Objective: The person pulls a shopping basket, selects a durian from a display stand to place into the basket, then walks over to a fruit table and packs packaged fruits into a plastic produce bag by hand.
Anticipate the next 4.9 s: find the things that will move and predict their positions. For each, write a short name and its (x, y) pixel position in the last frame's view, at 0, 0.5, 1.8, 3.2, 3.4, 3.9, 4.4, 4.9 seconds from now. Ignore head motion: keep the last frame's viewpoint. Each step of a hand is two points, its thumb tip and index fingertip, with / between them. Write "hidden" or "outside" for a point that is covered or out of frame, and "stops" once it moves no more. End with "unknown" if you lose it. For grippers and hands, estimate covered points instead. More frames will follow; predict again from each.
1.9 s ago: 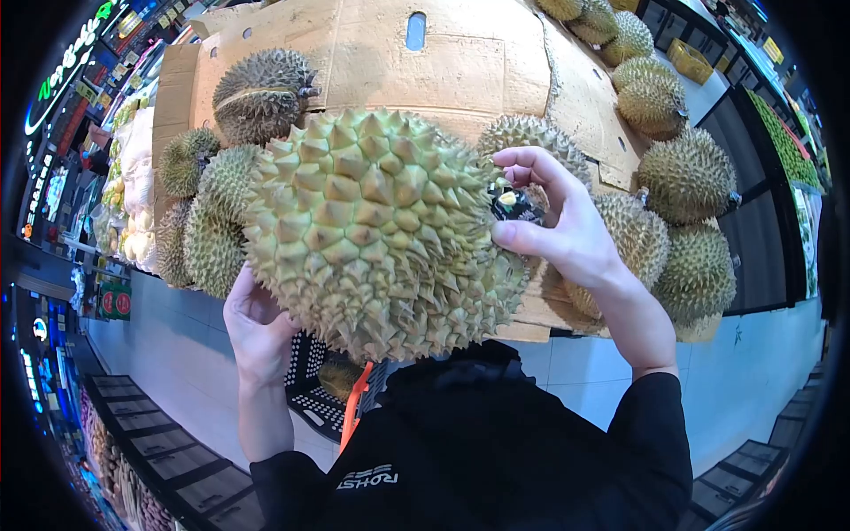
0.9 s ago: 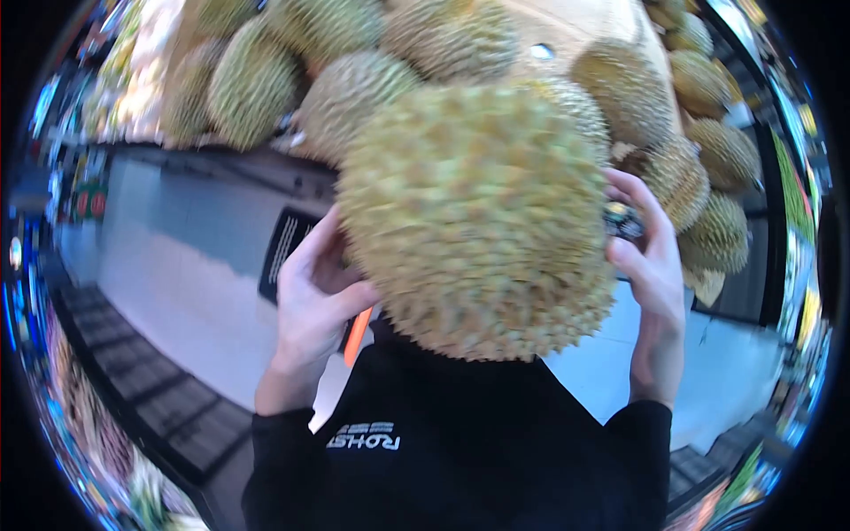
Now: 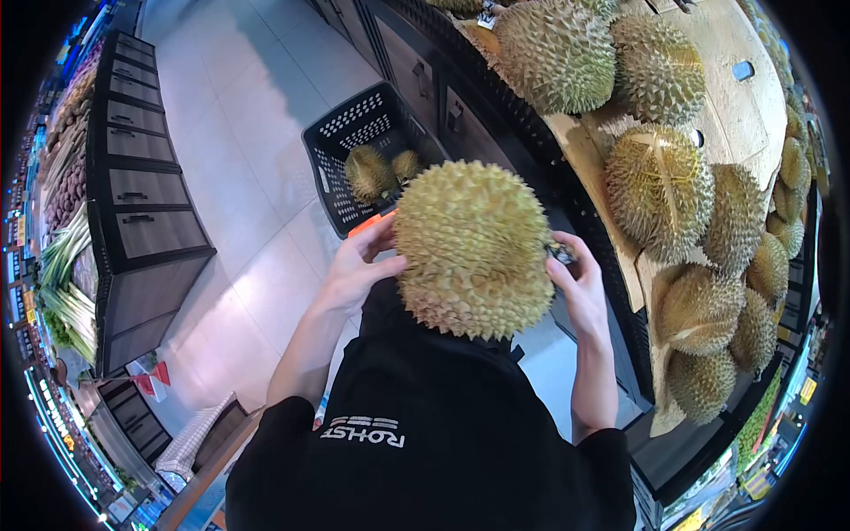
large yellow-green durian: (473, 250) (349, 220) (373, 158) (387, 172) (384, 162) (393, 166) (394, 159) (403, 166)
left hand: (407, 264)/(401, 216) (289, 236)/(295, 210) (336, 157)/(347, 159) (359, 162)/(362, 173) (358, 148)/(357, 159) (371, 148)/(365, 160) (390, 129)/(382, 133) (406, 138)/(396, 140)
right hand: (543, 261)/(550, 235) (398, 216)/(415, 196) (392, 143)/(405, 138) (409, 161)/(418, 162) (408, 160)/(413, 162) (418, 167)/(418, 173) (403, 174)/(402, 180) (408, 180)/(404, 184)

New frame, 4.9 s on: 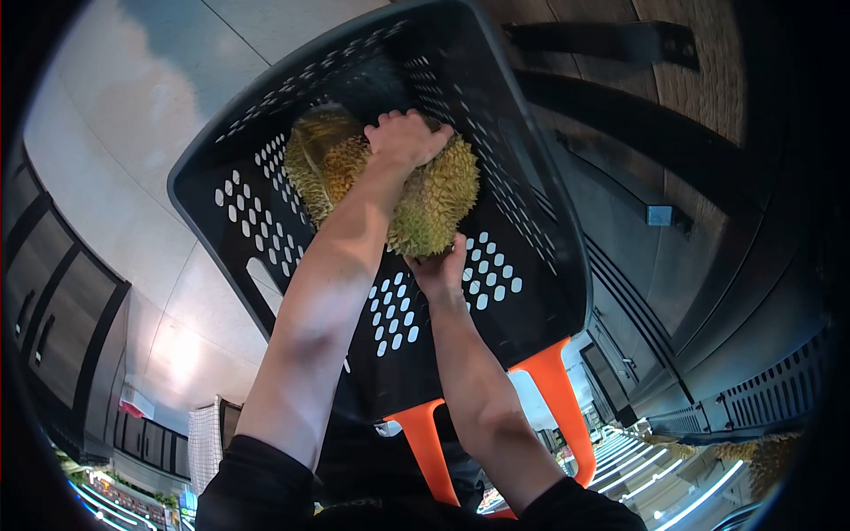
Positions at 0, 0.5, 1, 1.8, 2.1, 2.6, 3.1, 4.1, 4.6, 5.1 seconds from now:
black shopping basket with orange handle: (392, 212) (392, 212) (392, 212) (392, 212) (389, 200) (389, 195) (395, 194) (392, 188) (388, 174) (378, 166)
left hand: (447, 130)/(409, 118) (454, 125)/(418, 123) (385, 160)/(372, 141) (165, 396)/(167, 373) (367, 508)/(356, 481) (512, 511)/(499, 505) (504, 507)/(500, 504) (505, 512)/(495, 507) (501, 510)/(488, 506) (507, 510)/(487, 508)
right hand: (453, 231)/(432, 219) (456, 227)/(432, 217) (470, 243)/(452, 250) outside/(552, 515) (548, 505)/(560, 486) (545, 510)/(553, 494) (548, 507)/(555, 494) (555, 504)/(557, 490) stops

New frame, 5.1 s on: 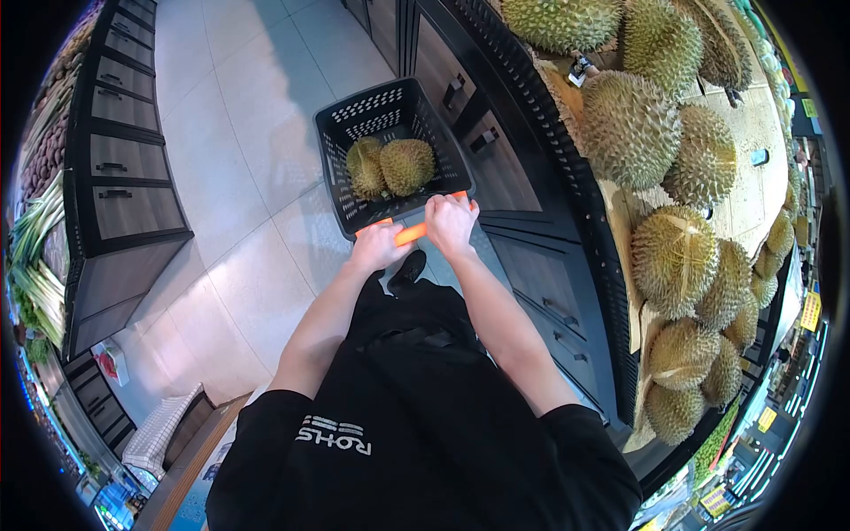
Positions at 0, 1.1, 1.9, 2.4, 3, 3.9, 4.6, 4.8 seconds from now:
black shopping basket with orange handle: (393, 158) (357, 103) (350, 85) (355, 72) (359, 60) (344, 57) stops
left hand: (411, 244)/(398, 238) (390, 175)/(379, 171) (380, 154)/(373, 150) (374, 136)/(366, 134) (370, 121)/(363, 120) (363, 114)/(357, 111) stops
right hand: (433, 202)/(437, 209) (408, 134)/(412, 138) (398, 113)/(402, 116) (388, 94)/(394, 101) (379, 93)/(385, 82) (387, 71)/(402, 57) (378, 79)/(392, 72) (377, 78)/(391, 70)

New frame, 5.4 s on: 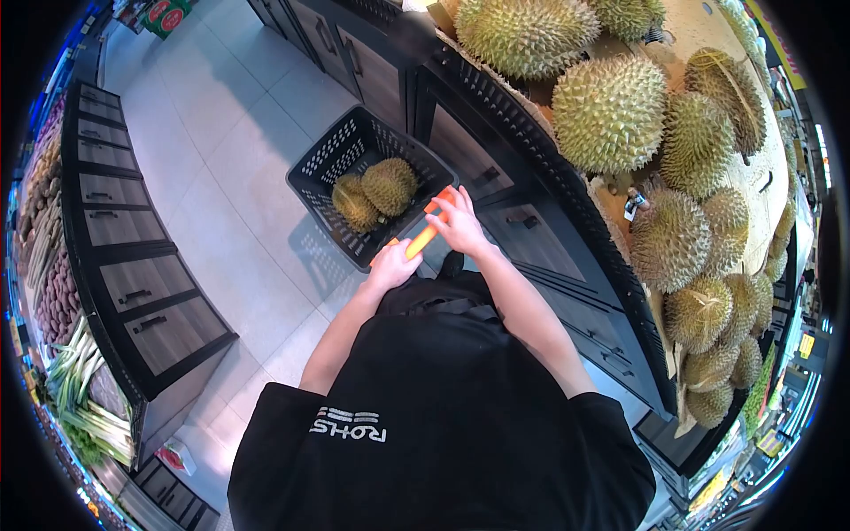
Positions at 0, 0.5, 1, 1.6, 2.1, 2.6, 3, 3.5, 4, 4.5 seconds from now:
black shopping basket with orange handle: (371, 186) (366, 184) (369, 178) (359, 171) (352, 163) (352, 150) (360, 130) (384, 102) stops
small green lobed durian: (627, 17) (627, 17) (627, 17) (627, 17) (627, 17) (627, 17) (627, 17) (627, 17) (618, 1) (610, 7)
left hand: (420, 255)/(411, 249) (418, 254)/(409, 250) (414, 247)/(406, 244) (405, 236)/(402, 228) (397, 227)/(392, 226) (385, 214)/(379, 215) (374, 203)/(372, 197) (374, 176)/(372, 168) outside outside
right hand: (429, 219)/(436, 201) (426, 229)/(435, 203) (420, 223)/(429, 197) (408, 213)/(416, 187) (399, 204)/(408, 180) (392, 192)/(395, 165) (386, 153)/(381, 130) (532, 32)/(516, 34) (673, 21)/(675, 31) (655, 18)/(664, 31)

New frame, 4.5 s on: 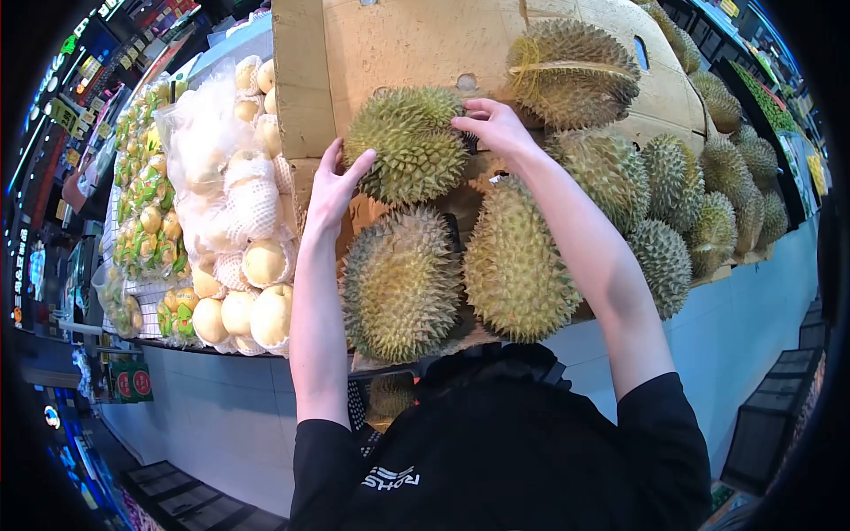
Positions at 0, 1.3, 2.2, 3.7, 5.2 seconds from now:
small green lobed durian: (405, 145) (405, 147) (406, 146) (402, 206) (360, 477)
left hand: (372, 152)/(337, 147) (339, 132)/(353, 146) (340, 124)/(358, 137) (334, 375)/(250, 254) (337, 504)/(342, 492)
right hand: (453, 124)/(466, 107) (447, 121)/(470, 125) (446, 116)/(460, 129) (533, 210)/(524, 144) (363, 470)/(363, 445)

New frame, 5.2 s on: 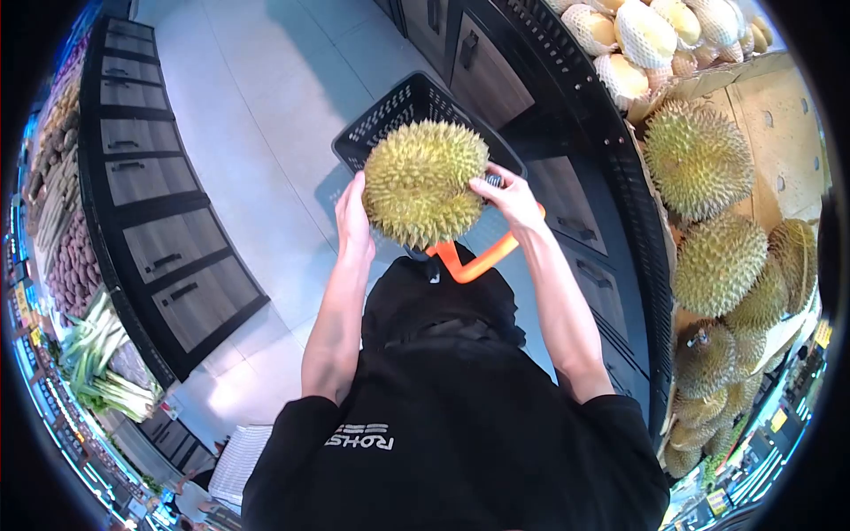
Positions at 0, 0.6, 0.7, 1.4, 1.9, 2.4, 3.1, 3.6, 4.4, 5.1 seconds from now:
black shopping basket with orange handle: (422, 139) (422, 139) (422, 139) (422, 139) (422, 139) (422, 139) (422, 139) (422, 139) (422, 139) (431, 167)
left hand: (356, 175)/(370, 171) (393, 138)/(398, 150) (398, 135)/(401, 149) (409, 151)/(403, 163) (412, 153)/(402, 165) (404, 160)/(396, 169) (405, 153)/(398, 164) (387, 156)/(384, 159) (313, 197)/(316, 199) (497, 279)/(484, 256)
right hand: (469, 183)/(479, 164) (447, 186)/(455, 200) (443, 187)/(450, 203) (439, 191)/(439, 204) (436, 191)/(435, 204) (429, 195)/(437, 211) (430, 198)/(442, 214) (413, 197)/(429, 203) (491, 218)/(502, 206) (488, 216)/(496, 216)

